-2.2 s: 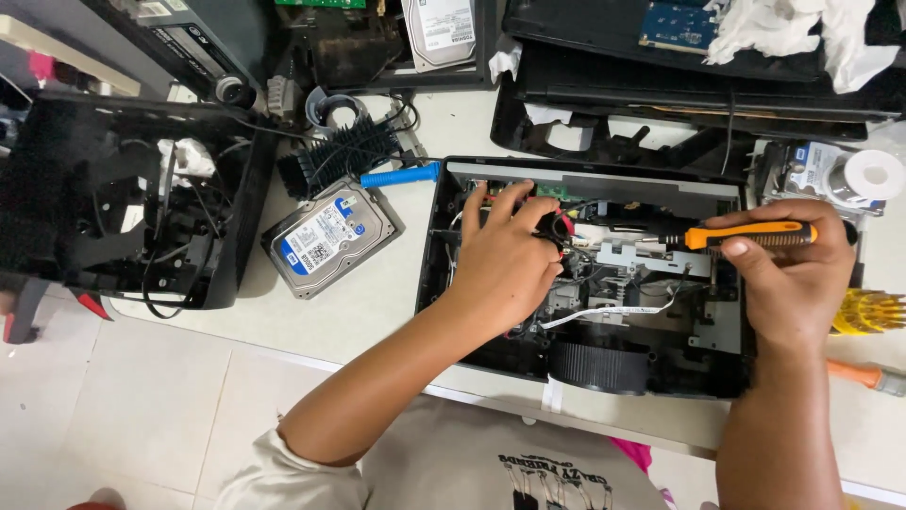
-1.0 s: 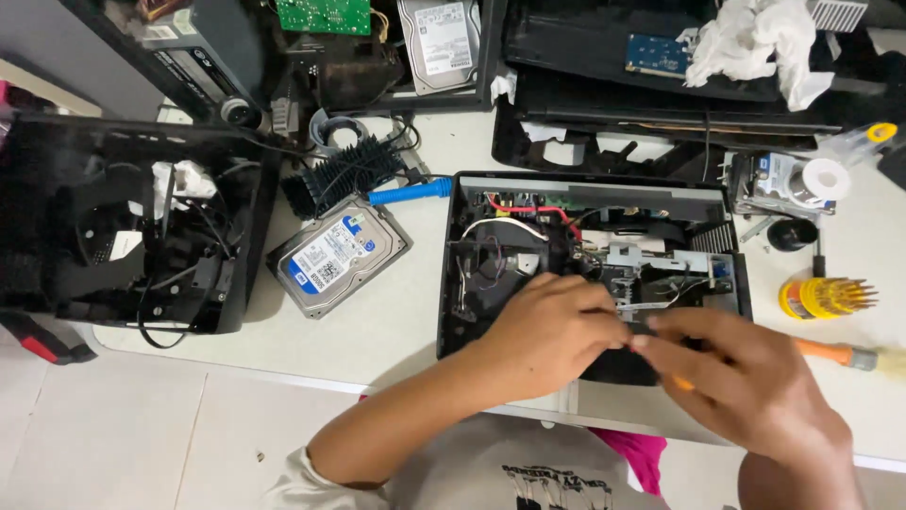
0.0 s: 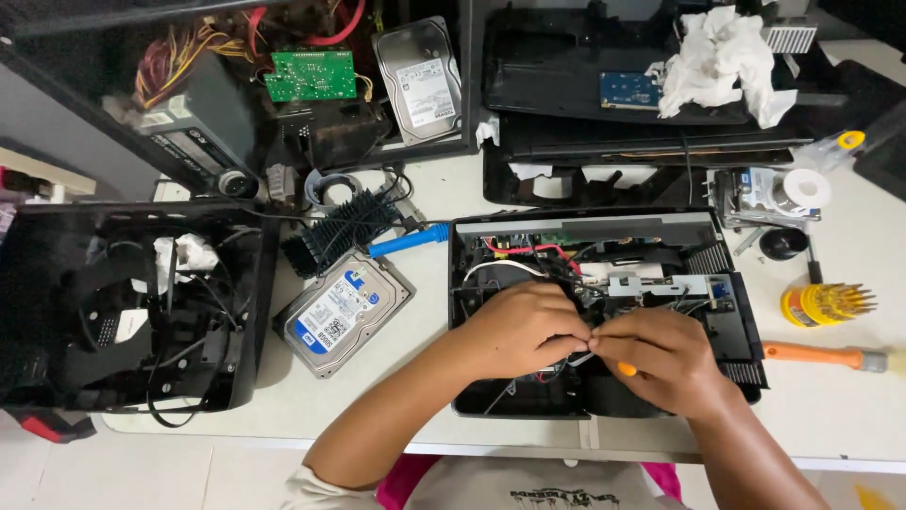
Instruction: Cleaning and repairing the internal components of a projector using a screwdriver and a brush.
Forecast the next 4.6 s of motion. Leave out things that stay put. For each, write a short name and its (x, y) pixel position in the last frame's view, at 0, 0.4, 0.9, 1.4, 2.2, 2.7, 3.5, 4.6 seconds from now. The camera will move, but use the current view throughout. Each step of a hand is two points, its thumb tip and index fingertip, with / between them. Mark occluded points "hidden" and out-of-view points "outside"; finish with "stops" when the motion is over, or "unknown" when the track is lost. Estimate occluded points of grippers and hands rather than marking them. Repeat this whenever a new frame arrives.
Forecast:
orange and black screwdriver: (624, 367) (624, 370) (627, 364) (800, 312) hidden hidden hidden hidden
small red piece: hidden hidden hidden hidden (522, 249) (664, 472) (596, 410) hidden
left hand: (587, 340)/(585, 343) (585, 342)/(578, 345) (574, 330)/(571, 330) (531, 268)/(536, 264) (514, 252)/(516, 251) (658, 454)/(650, 463) (607, 402)/(603, 406) (612, 391)/(606, 356)
right hand: (602, 344)/(590, 345) (597, 346)/(590, 348) (608, 337)/(603, 341) (798, 309)/(804, 275) (746, 339)/(752, 301) (596, 404)/(575, 374) (682, 386)/(669, 369) (686, 379)/(675, 363)

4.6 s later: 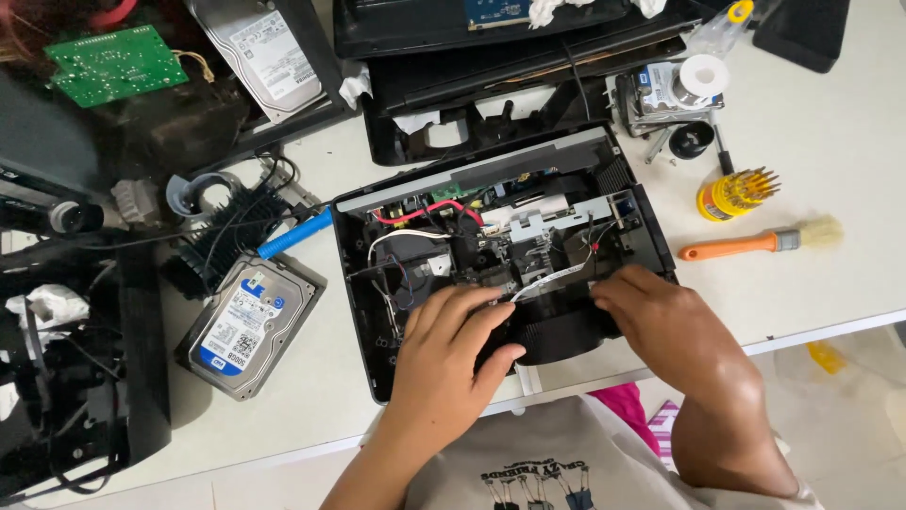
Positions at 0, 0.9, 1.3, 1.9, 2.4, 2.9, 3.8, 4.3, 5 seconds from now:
orange-handled brush: (760, 242) (760, 242) (760, 242) (750, 260) (596, 158) (600, 82) (627, 160) (596, 173) (640, 186)
left hand: (519, 343)/(509, 308) (502, 345)/(488, 309) (496, 348)/(485, 311) (494, 272)/(478, 185) (508, 296)/(506, 253) (500, 292)/(497, 264) (493, 283)/(504, 251) (485, 234)/(502, 215) (471, 173)/(470, 172)
right hand: (606, 305)/(595, 291) (607, 296)/(565, 284) (686, 293)/(677, 280) (714, 275)/(701, 257) (624, 173)/(621, 163) (595, 72)/(589, 54) (646, 133)/(653, 122) (590, 171)/(610, 177) (650, 223)/(662, 189)

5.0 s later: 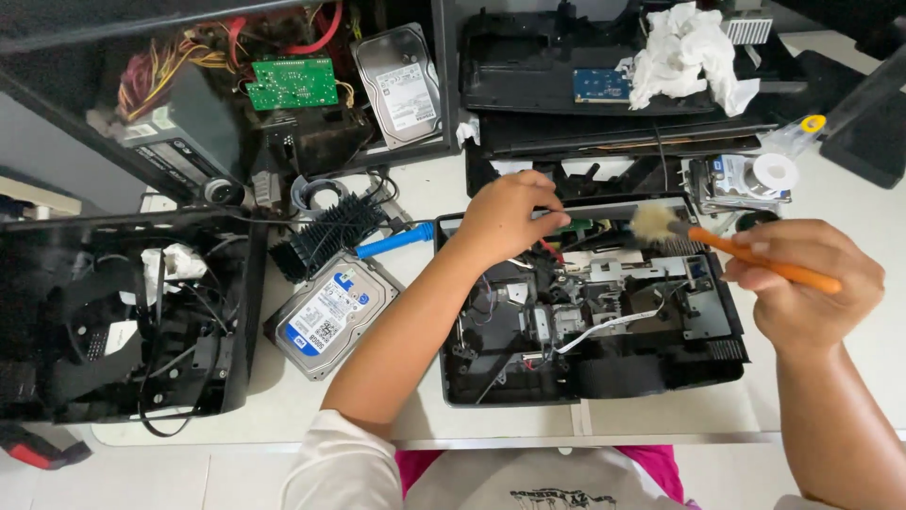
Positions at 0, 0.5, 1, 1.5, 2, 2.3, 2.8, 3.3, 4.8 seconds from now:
orange-handled brush: (729, 248) (597, 236) (711, 262) (692, 277) (713, 240) (699, 223) (712, 248) (642, 260) (670, 238)
left hand: (566, 215)/(562, 215) (567, 206)/(556, 213) (566, 205)/(552, 217) (591, 217)/(573, 209) (585, 200)/(574, 206) (585, 201)/(573, 205) (586, 200)/(574, 213) (590, 201)/(583, 211) (589, 209)/(579, 215)
right hand: (741, 279)/(751, 253) (616, 272)/(614, 249) (704, 271)/(716, 259) (678, 317)/(699, 295) (727, 215)/(732, 228) (707, 191)/(711, 209) (721, 240)/(721, 251) (643, 284)/(638, 274) (691, 246)/(685, 227)

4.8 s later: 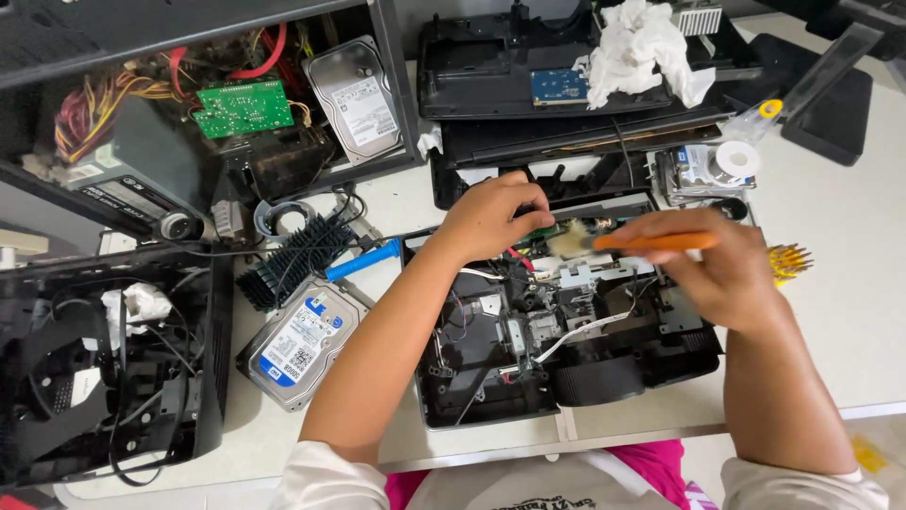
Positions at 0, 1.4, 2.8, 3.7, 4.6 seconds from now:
orange-handled brush: (630, 242) (680, 243) (602, 235) (661, 220) (698, 225)
left hand: (553, 216)/(544, 221) (552, 221)/(573, 223) (578, 286)/(596, 266) (575, 285)/(594, 266) (435, 209)/(446, 195)
right hand: (651, 250)/(644, 231) (633, 272)/(634, 278) (618, 245)/(610, 233) (649, 218)/(661, 212) (707, 209)/(720, 196)

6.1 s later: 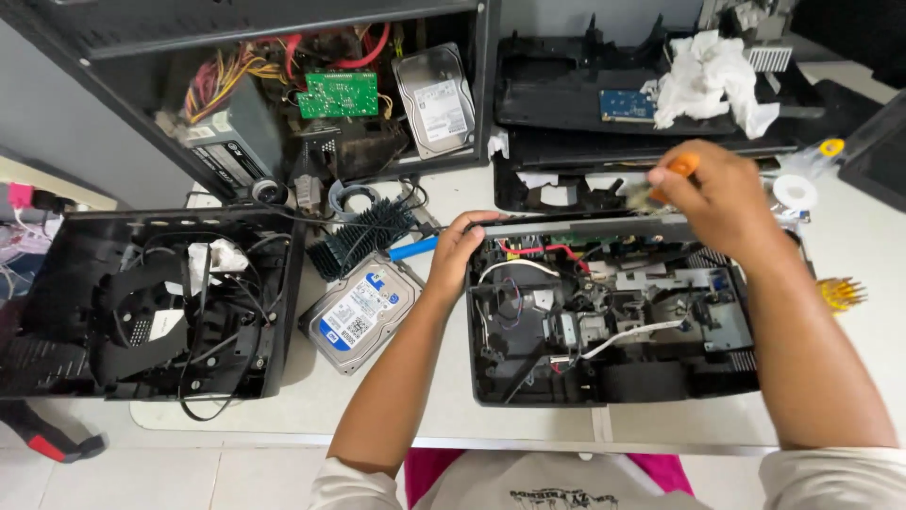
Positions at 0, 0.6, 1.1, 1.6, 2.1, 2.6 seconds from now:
orange-handled brush: (662, 181) (648, 194) (651, 197) (656, 201) (633, 202) (632, 203)
left hand: (484, 228)/(499, 217) (480, 237)/(496, 212) (484, 237)/(503, 215) (467, 220)/(504, 212) (492, 234)/(509, 214) (484, 223)/(498, 223)
right hand: (652, 172)/(659, 178) (601, 231)/(586, 216) (594, 239)/(585, 218) (597, 232)/(588, 215) (574, 226)/(597, 220) (575, 226)/(602, 220)

